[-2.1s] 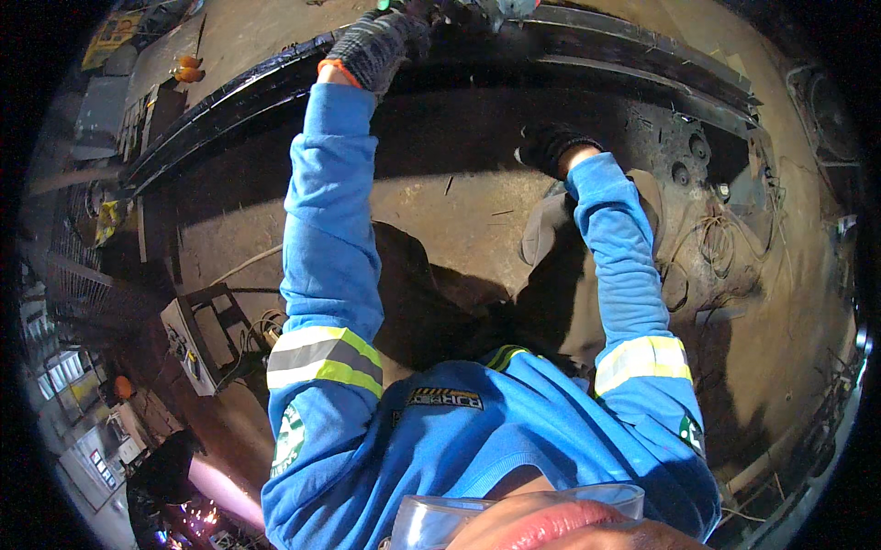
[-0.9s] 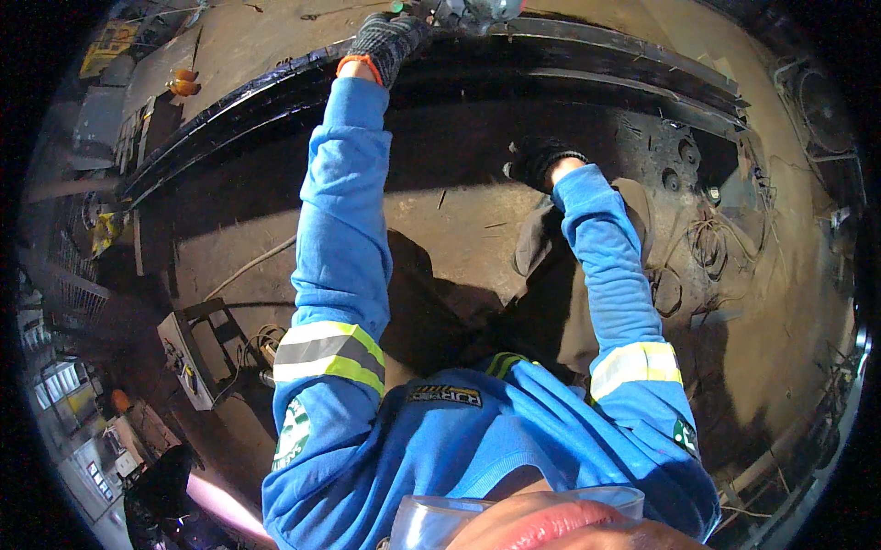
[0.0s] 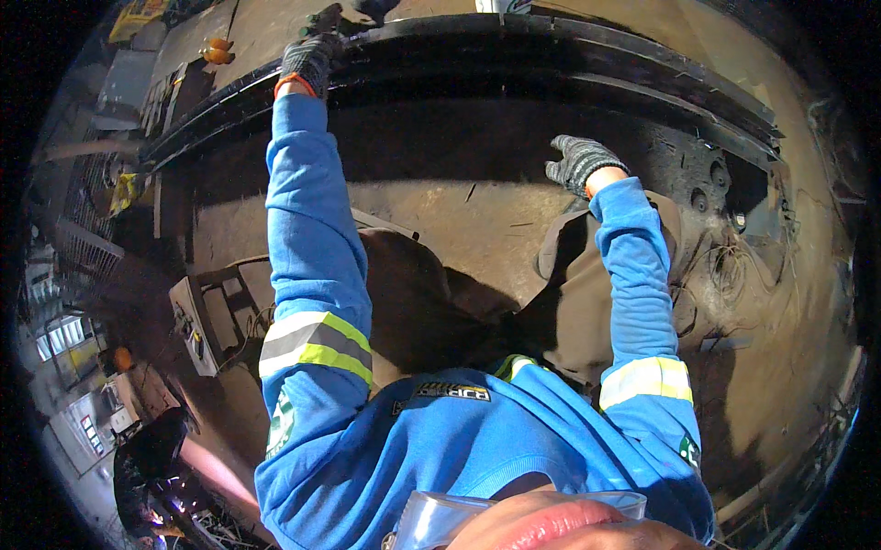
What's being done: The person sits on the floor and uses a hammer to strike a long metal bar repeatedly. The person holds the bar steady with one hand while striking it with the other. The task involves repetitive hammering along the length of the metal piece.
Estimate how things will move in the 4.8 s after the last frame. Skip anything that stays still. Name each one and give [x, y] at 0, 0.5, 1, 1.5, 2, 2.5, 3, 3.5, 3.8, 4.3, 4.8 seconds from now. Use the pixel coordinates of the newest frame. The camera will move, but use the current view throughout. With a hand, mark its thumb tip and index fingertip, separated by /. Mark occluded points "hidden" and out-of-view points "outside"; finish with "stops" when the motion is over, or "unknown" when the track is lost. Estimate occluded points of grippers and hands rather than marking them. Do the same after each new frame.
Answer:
paint spray gun with cup: [351, 11] [265, 28] [277, 36] [277, 46] [283, 66] [306, 81] [513, 83] [549, 85] [487, 67] [392, 72] [388, 70]
long black metal bar: [447, 62] [440, 61] [434, 53] [433, 66] [429, 72] [416, 70] stops
left hand: [335, 54]/[335, 42] [269, 59]/[264, 69] [278, 104]/[279, 92] [288, 108]/[285, 96] [307, 117]/[303, 112] [314, 118]/[314, 114] [475, 125]/[466, 116] [503, 120]/[497, 104] [459, 115]/[448, 106] [399, 121]/[376, 121] [397, 120]/[374, 115]
right hand: [550, 168]/[560, 141] [605, 82]/[615, 39] [610, 93]/[612, 43] [603, 109]/[614, 70] [610, 112]/[619, 80] [653, 140]/[667, 120] [687, 206]/[700, 189] [680, 201]/[704, 190] [675, 190]/[688, 175] [658, 177]/[674, 158] [659, 180]/[676, 163]

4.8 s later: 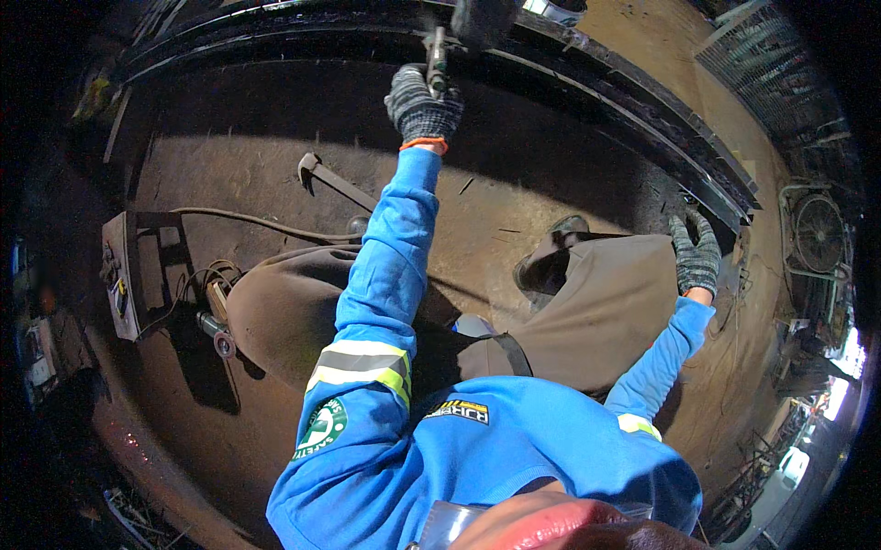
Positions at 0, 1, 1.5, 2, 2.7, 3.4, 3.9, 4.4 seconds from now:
paint spray gun with cup: [461, 34] [421, 16] [498, 21] [568, 46] [488, 28] [622, 91] [567, 62] [432, 1]
left hand: [446, 87]/[424, 73] [421, 52]/[390, 47] [468, 71]/[446, 59] [506, 76]/[499, 63] [455, 65]/[447, 68] [572, 105]/[566, 87] [530, 97]/[510, 86] [398, 27]/[408, 20]
right hand: [676, 223]/[690, 213] [679, 228]/[690, 219] [681, 231]/[692, 222] [680, 231]/[693, 222] [678, 233]/[689, 225] [686, 250]/[690, 242] [682, 241]/[690, 232] [677, 240]/[684, 230]

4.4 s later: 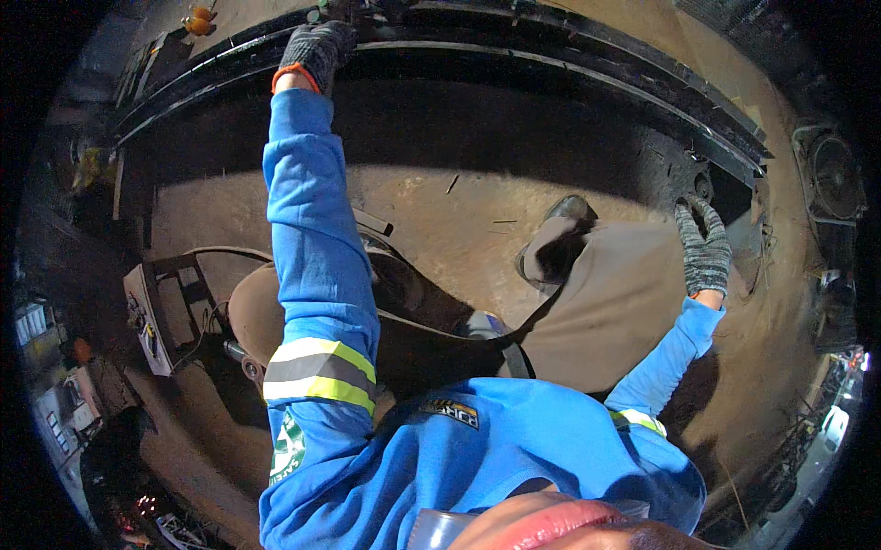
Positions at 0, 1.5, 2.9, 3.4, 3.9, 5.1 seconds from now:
paint spray gun with cup: [358, 10] outside outside [293, 7] [277, 8] outside
left hand: [330, 46]/[340, 36] [310, 13]/[303, 12] [287, 28]/[282, 17] [269, 32]/[264, 21] [259, 32]/[253, 21] [330, 16]/outside

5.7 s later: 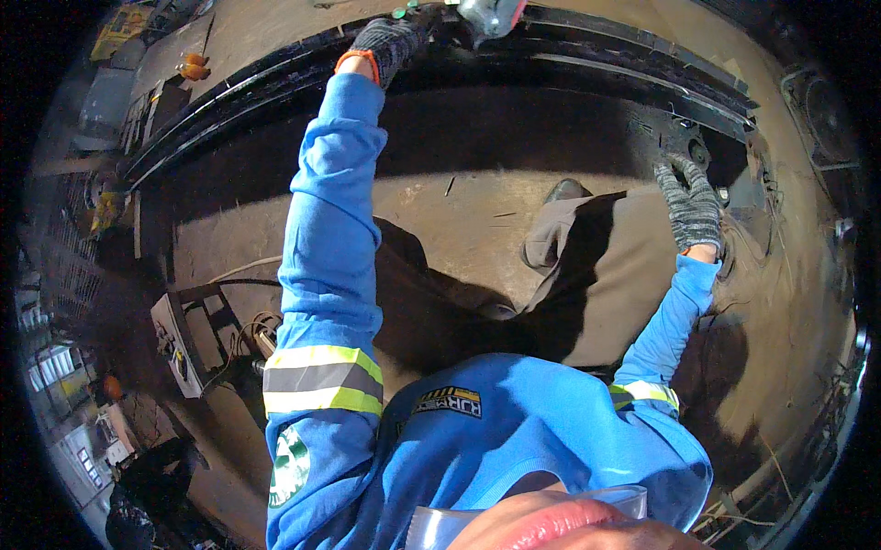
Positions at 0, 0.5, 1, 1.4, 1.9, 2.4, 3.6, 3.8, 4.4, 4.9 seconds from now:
paint spray gun with cup: [464, 16] [463, 18] [495, 17] [400, 14] [287, 35] [366, 10] [253, 41] [278, 32] [361, 7] outside
left hand: [426, 27]/[436, 8] [431, 23]/[442, 6] [423, 11]/outside [398, 36]/[384, 6] [284, 56]/[274, 66] [343, 32]/[342, 16] [240, 61]/[237, 55] [252, 56]/[249, 49] [321, 20]/[322, 9] [379, 8]/outside

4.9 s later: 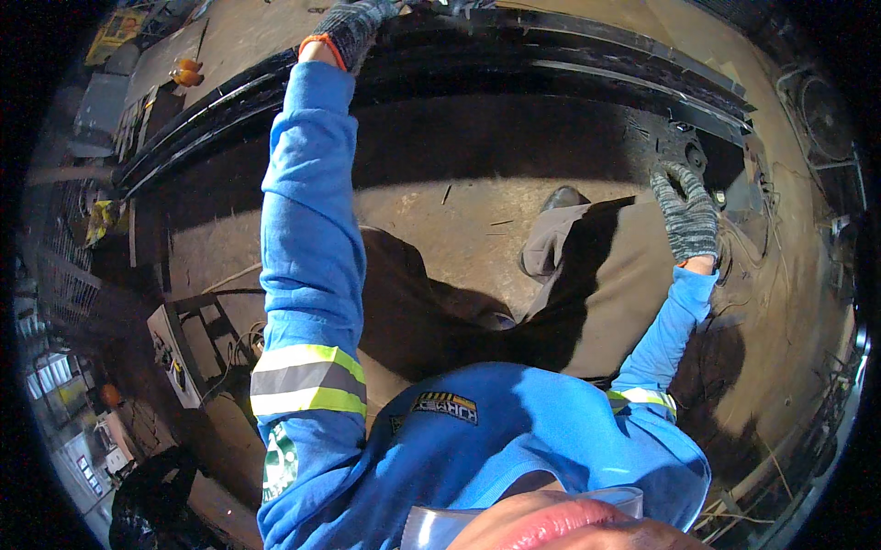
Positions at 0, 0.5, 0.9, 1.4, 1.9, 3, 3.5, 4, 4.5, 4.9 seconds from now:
paint spray gun with cup: [440, 5] [461, 11] [474, 12] [367, 29] [270, 70] [443, 25] [318, 85] [442, 66] [442, 64] [316, 80]
left hand: [371, 18]/[376, 6] [406, 14]/[404, 13] outside [345, 51]/[345, 36] [252, 102]/[246, 98] [386, 52]/[386, 42] [302, 129]/[301, 130] [374, 87]/[388, 76] [392, 103]/[390, 87] [302, 132]/[301, 121]
right hand: [658, 181]/[666, 168] [659, 182]/[667, 169] [658, 182]/[665, 167] [656, 180]/[664, 164] [668, 184]/[663, 169] [642, 174]/[650, 152] [653, 184]/[661, 166] [653, 182]/[661, 164] [649, 181]/[660, 162] [623, 101]/[639, 59]

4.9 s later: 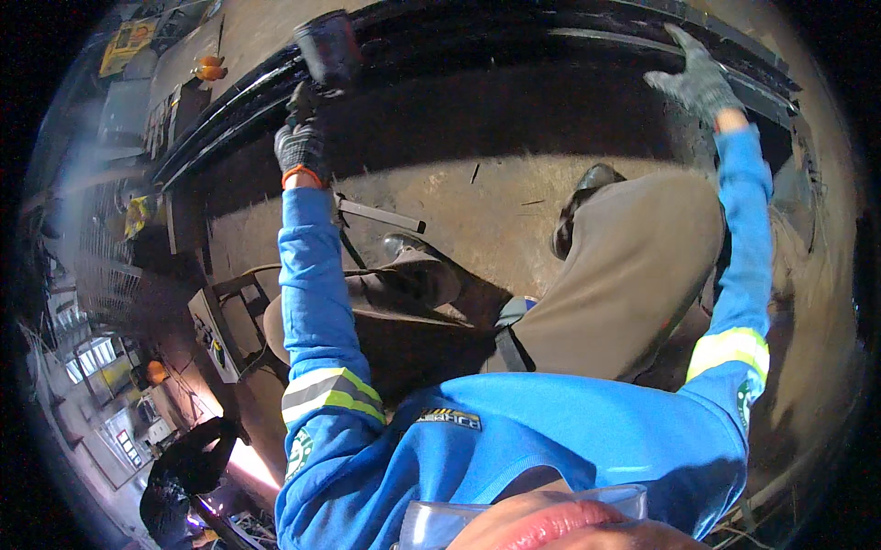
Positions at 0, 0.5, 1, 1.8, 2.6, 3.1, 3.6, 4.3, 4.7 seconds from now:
paint spray gun with cup: [319, 69] [253, 38] [257, 43] [295, 32] [518, 44] [465, 38] [346, 63] [532, 53] [497, 45]
long black metal bar: [447, 36] [429, 24] [421, 40] [421, 48] [382, 55] stops
left hand: [311, 123]/[310, 111] [253, 101]/[257, 91] [256, 113]/[259, 104] [281, 100]/[287, 89] [468, 103]/[461, 83] [440, 101]/[426, 91] [366, 113]/[343, 112] [479, 109]/[467, 82] [455, 106]/[444, 85]
right hand: [656, 74]/[671, 26] [636, 47]/outside [626, 61]/[625, 14] [623, 68]/[632, 29] [507, 279]/[498, 266] [515, 269]/[508, 256] [519, 265]/[514, 258] [518, 269]/[513, 250] [519, 266]/[514, 249]

